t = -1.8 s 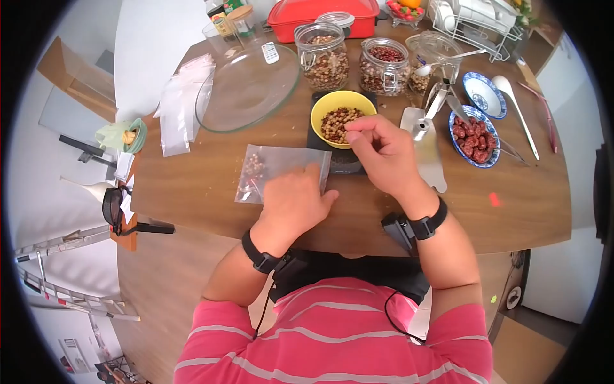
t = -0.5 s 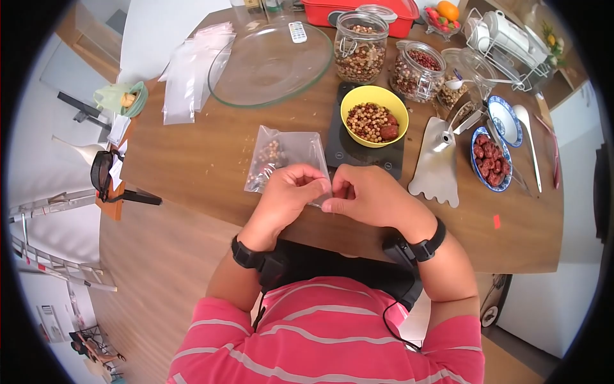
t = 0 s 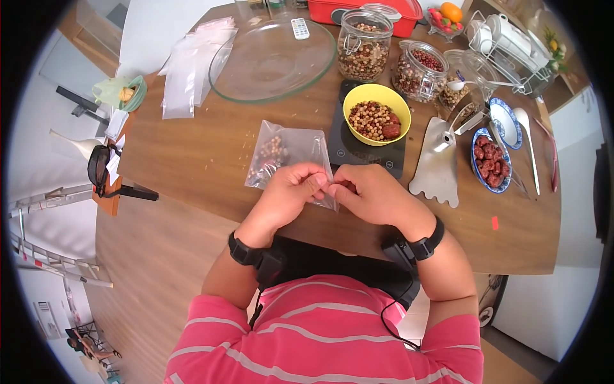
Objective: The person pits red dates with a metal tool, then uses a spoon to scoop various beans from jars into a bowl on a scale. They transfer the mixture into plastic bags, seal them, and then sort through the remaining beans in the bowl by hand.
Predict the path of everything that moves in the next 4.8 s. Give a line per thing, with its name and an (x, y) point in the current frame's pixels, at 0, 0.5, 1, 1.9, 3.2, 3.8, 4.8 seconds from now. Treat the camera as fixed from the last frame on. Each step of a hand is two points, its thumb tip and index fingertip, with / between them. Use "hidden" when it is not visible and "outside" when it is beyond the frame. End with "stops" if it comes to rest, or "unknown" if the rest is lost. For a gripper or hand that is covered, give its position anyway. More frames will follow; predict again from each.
clear plastic zip bag: (291, 156) (291, 157) (299, 164) (302, 168) (381, 62) (405, 61) (159, 56)
left hand: (324, 176)/(329, 180) (325, 179)/(330, 182) (315, 196)/(313, 201) (262, 183)/(244, 149) (320, 21)/(311, 14) outside (149, 83)/(143, 74)
right hand: (332, 191)/(337, 186) (331, 195)/(337, 189) (344, 185)/(351, 187) (328, 171)/(323, 171) (414, 123)/(409, 129) (414, 120)/(404, 125) (411, 134)/(409, 124)

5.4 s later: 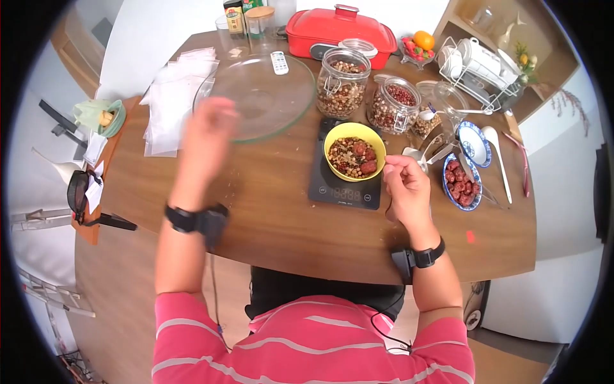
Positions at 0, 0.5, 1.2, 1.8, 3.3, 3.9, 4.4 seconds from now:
yellow bowl: (355, 152) (350, 153) (350, 155) (355, 159) (358, 165) (376, 237) (376, 226)
red date: (368, 167) (367, 164) (366, 160) (369, 163) (473, 180) hidden hidden
red date: (360, 150) (360, 150) (360, 150) (360, 150) (360, 150) (360, 150) (391, 221)
left hand: (226, 113)/(226, 110) (330, 149)/(322, 143) (332, 153)/(323, 143) (333, 153)/(325, 143) (336, 163)/(333, 147) (360, 224)/(362, 210) (358, 213)/(357, 204)
right hand: (386, 168)/(384, 160) (365, 168)/(364, 145) (371, 170)/(370, 148) (377, 170)/(374, 154) (472, 181)/(481, 179) (461, 214)/(465, 211) (401, 228)/(398, 214)

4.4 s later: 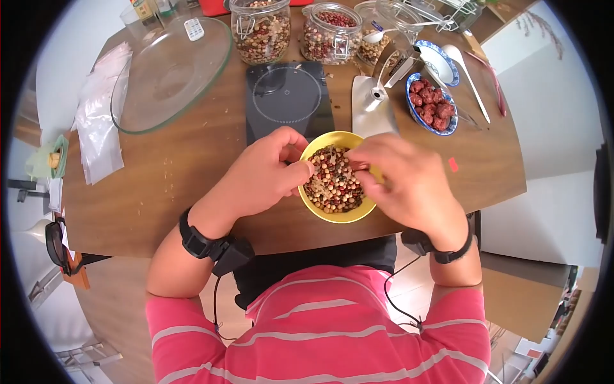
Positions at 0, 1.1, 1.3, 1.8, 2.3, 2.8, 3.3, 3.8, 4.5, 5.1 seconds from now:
yellow bowl: (340, 177) (309, 193) (314, 192) (303, 194) stops
handful of pale beans: hidden hidden hidden hidden hidden (299, 181) (300, 180) (302, 177) (303, 183) (314, 184)
left hand: (311, 167)/(309, 155) (288, 166)/(282, 164) (287, 163)/(282, 163) (276, 164)/(276, 163) (271, 162)/(272, 161) (274, 161)/(272, 159) (277, 153)/(275, 145) (284, 179)/(291, 170) (283, 176)/(287, 173) (277, 137)/(288, 150)
right hand: (370, 173)/(362, 156) (441, 106)/(441, 99) (359, 185)/(344, 178) (301, 207)/(283, 194) (280, 198)/(273, 194) (289, 163)/(285, 176) (304, 165)/(291, 170) (309, 186)/(286, 171) (310, 178)/(294, 176) (315, 168)/(299, 168)

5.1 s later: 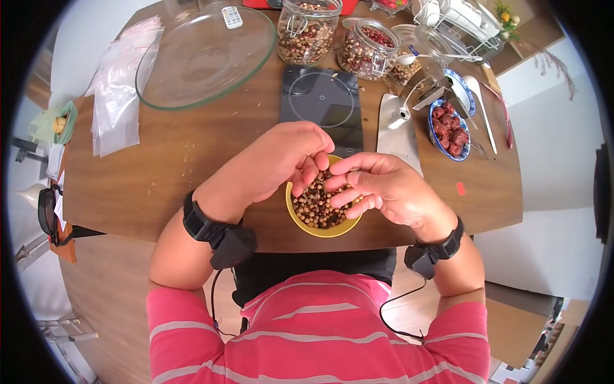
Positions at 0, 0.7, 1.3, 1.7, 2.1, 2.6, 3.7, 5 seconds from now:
handful of pale beans: (345, 189) (349, 162) (316, 172) (321, 177) (321, 190) (309, 189) (265, 205) (268, 219)
left hand: (321, 138)/(328, 153) (298, 138)/(339, 147) (285, 133)/(327, 140) (291, 134)/(330, 143) (293, 136)/(336, 147) (281, 149)/(325, 157) (242, 177)/(272, 178) (250, 197)/(274, 196)
right hand: (350, 174)/(332, 172) (383, 133)/(332, 133) (400, 130)/(343, 124) (373, 159)/(322, 156) (331, 183)/(322, 174) (352, 181)/(355, 171) (353, 179)/(352, 175) (353, 148)/(323, 170)

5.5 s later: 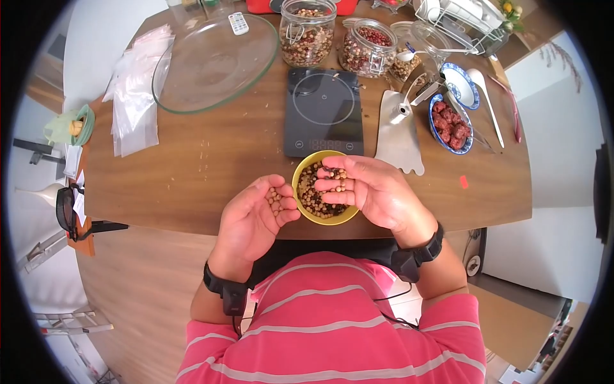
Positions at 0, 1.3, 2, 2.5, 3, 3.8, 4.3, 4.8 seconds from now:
handful of pale beans: (274, 201) (282, 204) (308, 213) (308, 204) (309, 201) (308, 200) (278, 188) (388, 187)
left hand: (257, 183)/(279, 179) (264, 185)/(295, 176) (282, 170)/(327, 175) (276, 165)/(323, 163) (280, 164)/(321, 161) (284, 163)/(329, 168) (255, 162)/(287, 163) (387, 159)/(408, 163)
right hand: (347, 160)/(325, 163) (342, 179)/(327, 169) (330, 178)/(310, 174) (333, 153)/(300, 161) (334, 147)/(301, 159) (325, 195)/(326, 188) (351, 179)/(352, 174) (407, 164)/(391, 158)

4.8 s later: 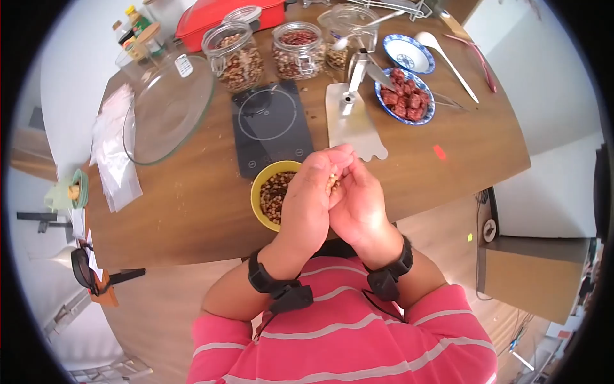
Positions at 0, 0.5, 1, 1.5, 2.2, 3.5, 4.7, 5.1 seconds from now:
left hand: (312, 158)/(344, 154) (321, 172)/(365, 176) (199, 208)/(216, 215) (202, 211)/(219, 212) (261, 216)/(252, 194) (263, 219)/(258, 204) (238, 187)/(276, 177) (244, 181)/(271, 171)
right hand: (354, 153)/(332, 153) (371, 160)/(363, 167) outside/(420, 1) outside/(351, 8) (311, 186)/(292, 180) (263, 170)/(269, 185) (285, 162)/(263, 175) (289, 163)/(264, 169)

